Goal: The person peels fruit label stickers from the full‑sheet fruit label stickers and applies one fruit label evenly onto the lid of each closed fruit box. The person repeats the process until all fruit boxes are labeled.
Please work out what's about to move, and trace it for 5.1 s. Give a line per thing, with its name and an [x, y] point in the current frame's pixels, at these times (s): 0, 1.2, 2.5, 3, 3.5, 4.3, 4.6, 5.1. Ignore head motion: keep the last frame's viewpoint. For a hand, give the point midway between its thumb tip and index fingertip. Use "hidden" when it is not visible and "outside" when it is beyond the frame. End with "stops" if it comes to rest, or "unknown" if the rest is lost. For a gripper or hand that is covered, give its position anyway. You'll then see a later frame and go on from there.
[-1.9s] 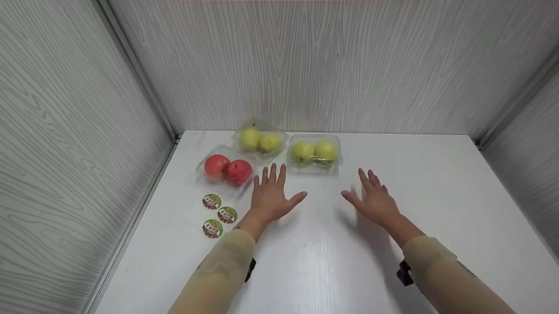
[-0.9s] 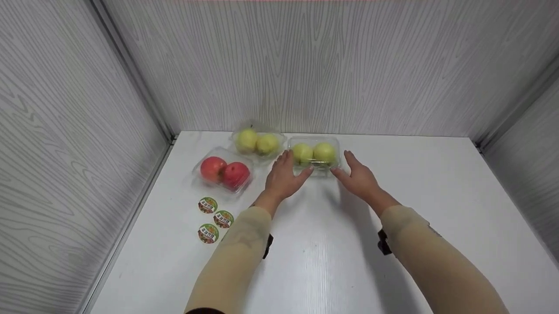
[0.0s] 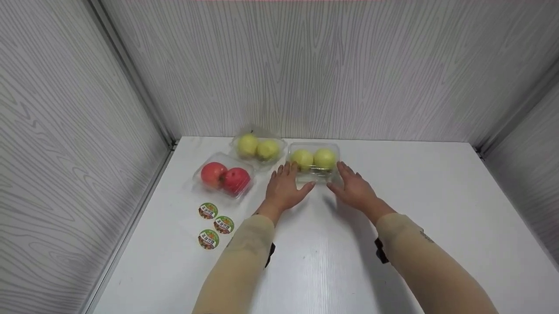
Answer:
clear plastic box of two yellow fruits: [314, 162] [318, 175] [322, 187] [324, 194] [324, 199] [325, 204] stops
left hand: [300, 168] [300, 185] [303, 199] [305, 207] [305, 216] [306, 222] [307, 222] [287, 207]
right hand: [330, 169] [339, 183] [345, 197] [349, 204] [352, 212] [354, 219] [354, 219] [344, 216]

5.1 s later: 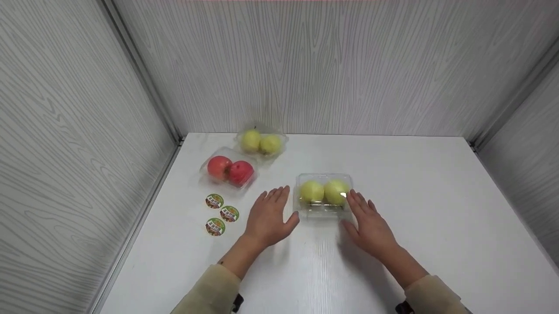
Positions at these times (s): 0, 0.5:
left hand: [289, 195] [232, 172]
right hand: [342, 203] [299, 214]

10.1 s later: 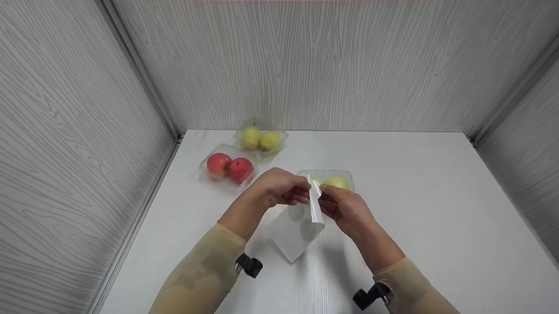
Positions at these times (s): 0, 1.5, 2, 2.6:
white sheet of fruit stickers: [295, 221] [305, 212] [297, 214] [255, 230]
oval fruit label sticker: [315, 187] [339, 184] stops
left hand: [307, 185] [302, 182] [283, 184] [236, 199]
right hand: [316, 184] [346, 182] stops

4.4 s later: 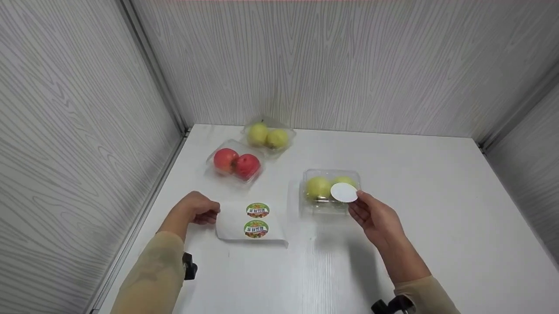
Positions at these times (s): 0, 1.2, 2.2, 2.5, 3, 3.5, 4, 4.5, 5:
oval fruit label sticker: [344, 193] [346, 194] [345, 194] [346, 194] [343, 193] [340, 192] [339, 194] [338, 188] [336, 183]
left hand: [215, 208] [203, 198] [253, 185] [281, 175] [310, 183] [317, 188] [319, 192] [320, 188] [320, 186]

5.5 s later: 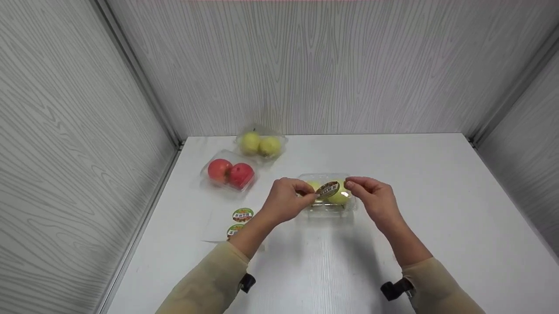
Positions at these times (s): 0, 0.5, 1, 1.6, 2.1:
left hand: [312, 193] [312, 194] [314, 180] stops

